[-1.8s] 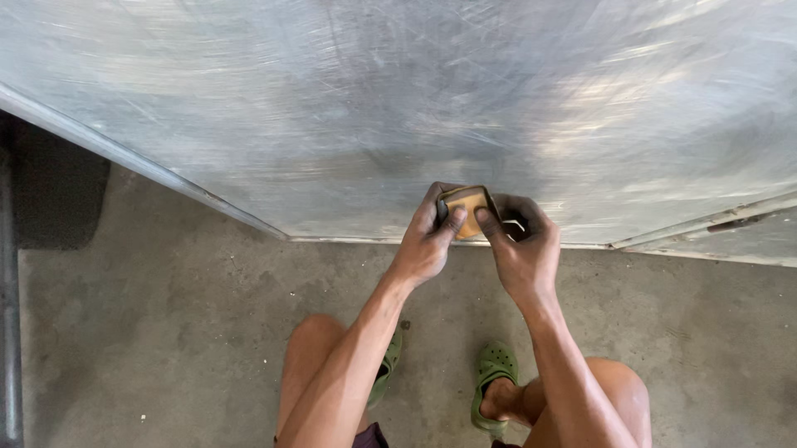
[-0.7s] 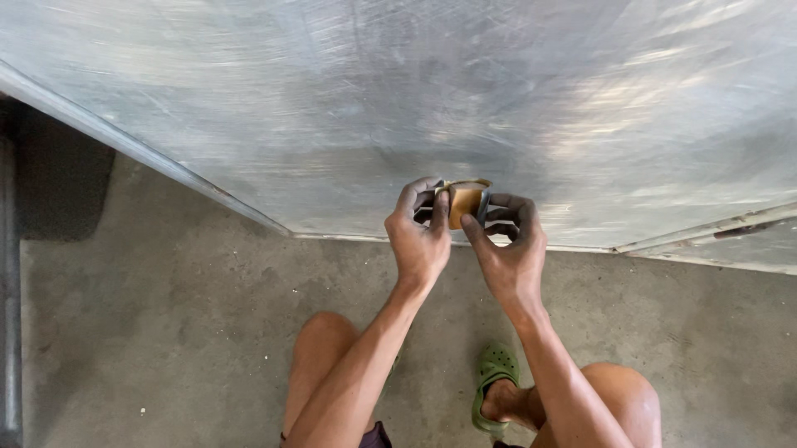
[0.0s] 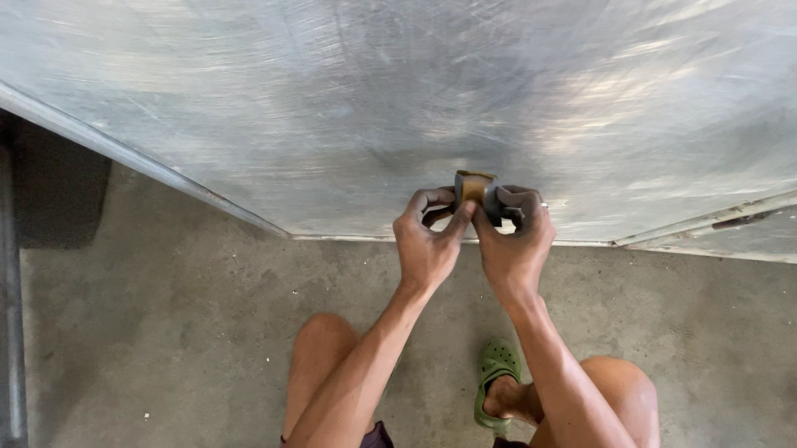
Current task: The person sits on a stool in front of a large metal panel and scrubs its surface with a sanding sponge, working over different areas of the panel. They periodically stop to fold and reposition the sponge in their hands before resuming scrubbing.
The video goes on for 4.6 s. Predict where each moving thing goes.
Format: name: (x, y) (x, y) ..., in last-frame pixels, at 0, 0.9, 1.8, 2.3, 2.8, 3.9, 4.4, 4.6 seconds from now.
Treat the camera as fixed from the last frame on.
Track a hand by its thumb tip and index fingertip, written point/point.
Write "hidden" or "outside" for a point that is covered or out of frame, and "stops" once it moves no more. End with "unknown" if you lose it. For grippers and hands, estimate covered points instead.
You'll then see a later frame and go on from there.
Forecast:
gray and yellow sanding sponge: (476, 194) (448, 191) outside (425, 13) (428, 28) hidden outside (476, 96)
left hand: (474, 204)/(457, 197) (442, 210)/(442, 205) (438, 53)/(433, 27) (412, 65)/(428, 41) (408, 54)/(428, 41) (577, 15)/(629, 10) (508, 37)/(543, 27) (474, 120)/(489, 108)
right hand: (476, 203)/(497, 197) (450, 224)/(466, 199) (497, 204)/(506, 188) (506, 210)/(515, 193) (504, 212)/(513, 194) (485, 234)/(493, 218) (475, 235)/(483, 216) (475, 233)/(483, 216)

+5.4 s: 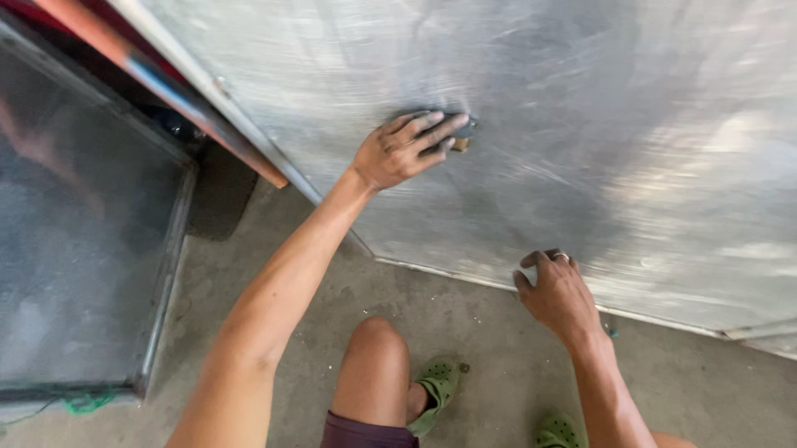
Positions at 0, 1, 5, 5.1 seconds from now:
gray and yellow sanding sponge: (451, 129) (508, 103) hidden outside
left hand: (434, 142)/(444, 135) (516, 129)/(519, 99) unknown
right hand: (519, 273)/(529, 261) (530, 262)/(544, 242) (562, 306)/(574, 299) (560, 307)/(569, 300)

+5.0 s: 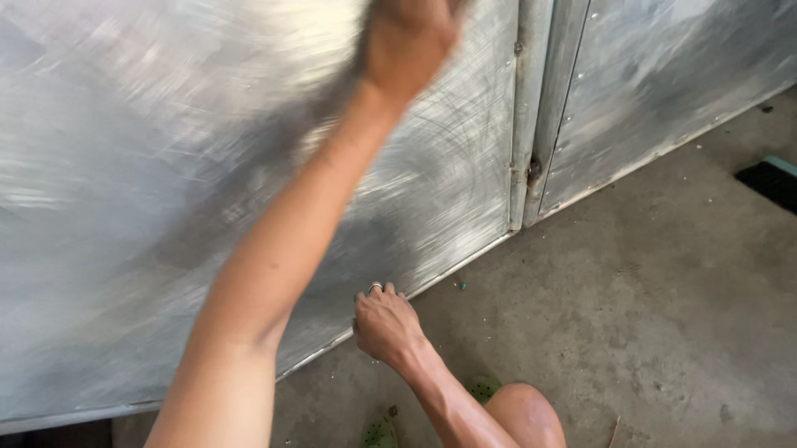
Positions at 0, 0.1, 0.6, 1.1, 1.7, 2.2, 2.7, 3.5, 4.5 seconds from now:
gray and yellow sanding sponge: hidden (455, 84) (319, 189) (205, 277) (284, 231) (299, 311) (332, 294) (295, 296) (318, 224)
right hand: (361, 324)/(367, 311) (360, 326)/(366, 314) (343, 328)/(346, 318) (333, 340)/(336, 336) (334, 343)/(339, 334) (303, 315)/(319, 306) (348, 285)/(349, 275) (309, 313)/(304, 275) (319, 240)/(323, 216)

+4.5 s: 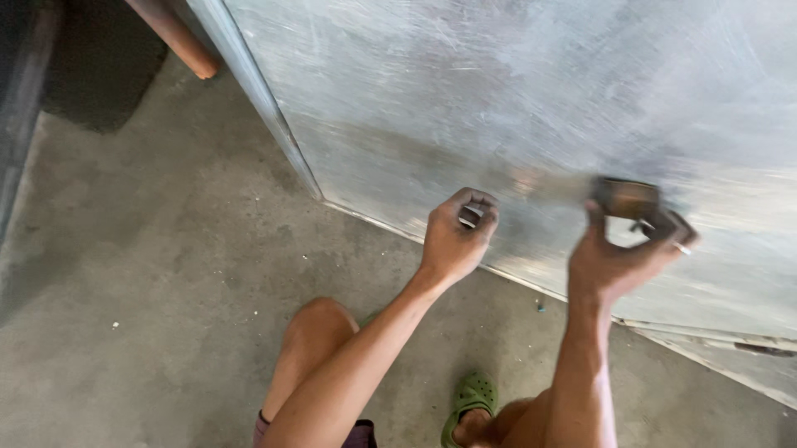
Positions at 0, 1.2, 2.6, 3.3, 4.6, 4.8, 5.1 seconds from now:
gray and yellow sanding sponge: (626, 199) (544, 181) (589, 201) (705, 239) (552, 255) (533, 213) (538, 192)
left hand: (493, 212)/(494, 206) (505, 240)/(512, 236) (476, 225)/(480, 222) (482, 232)/(486, 230) (548, 270)/(544, 244) (537, 225)/(530, 208) (529, 190)/(536, 187)
right hand: (594, 205)/(651, 206) (532, 198)/(600, 191) (562, 199)/(611, 199) (688, 228)/(731, 243) (574, 252)/(558, 246) (575, 249)/(558, 244) (576, 253)/(563, 249)

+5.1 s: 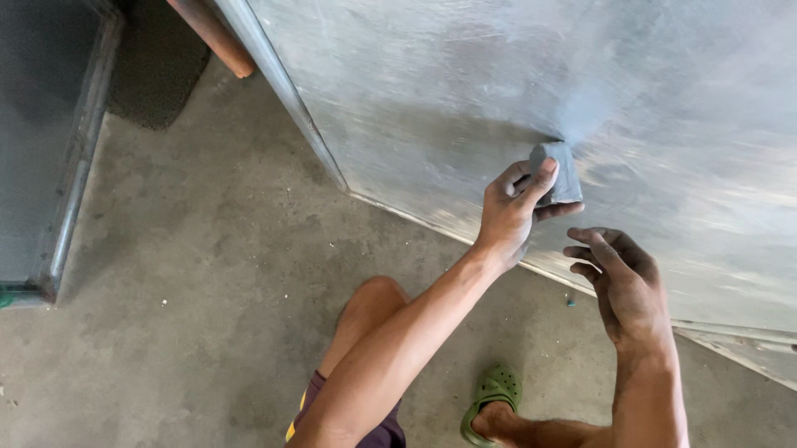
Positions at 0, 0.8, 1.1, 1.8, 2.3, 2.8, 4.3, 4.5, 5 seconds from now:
gray and yellow sanding sponge: (557, 173) (496, 148) (499, 153) (553, 137) (386, 98) (401, 142) (600, 193) (583, 187) (429, 133)
left hand: (545, 170)/(557, 169) (477, 142)/(491, 144) (491, 140)/(496, 139) (560, 165)/(546, 136) (400, 95)/(382, 98) (390, 132)/(395, 144) (604, 186)/(590, 187) (592, 184)/(580, 186) (422, 123)/(425, 130)
right hand: (598, 237)/(585, 233) (600, 249)/(591, 245) (600, 252)/(591, 244) (589, 246)/(582, 239) (586, 260)/(582, 251) (593, 265)/(591, 254) (617, 293)/(621, 280) (614, 293)/(617, 281) (603, 288)/(605, 277)

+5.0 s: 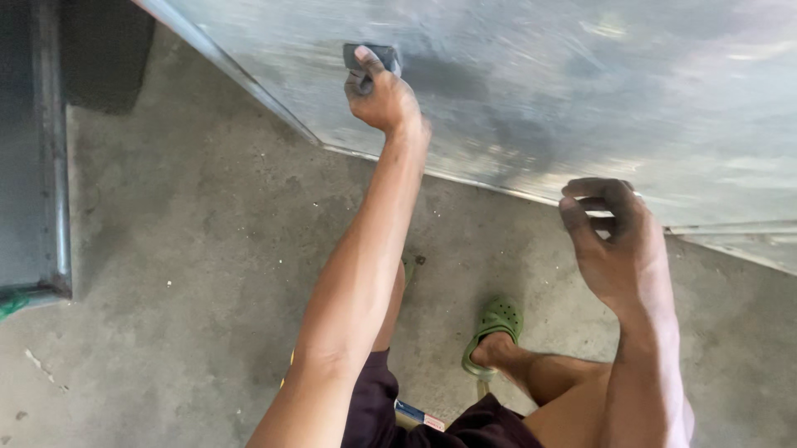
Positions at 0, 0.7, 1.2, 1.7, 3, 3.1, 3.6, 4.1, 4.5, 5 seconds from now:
gray and yellow sanding sponge: (374, 60) (604, 112) (497, 76) (320, 48) (449, 47) (499, 52) (403, 40) (408, 45) (407, 72) (443, 35)
left hand: (360, 49)/(370, 58) (611, 105)/(597, 114) (495, 67)/(488, 66) (307, 34)/(308, 36) (447, 42)/(449, 45) (493, 49)/(494, 55) (390, 28)/(388, 40) (398, 43)/(397, 48) (398, 53)/(401, 63) (455, 37)/(425, 12)
right hand: (568, 200)/(574, 189) (577, 208)/(582, 201) (549, 194)/(555, 185) (521, 202)/(528, 196) (505, 222)/(525, 216) (498, 224)/(520, 217) (470, 212)/(493, 206) (478, 214)/(497, 210) (488, 224)/(506, 218) (500, 230)/(516, 223)

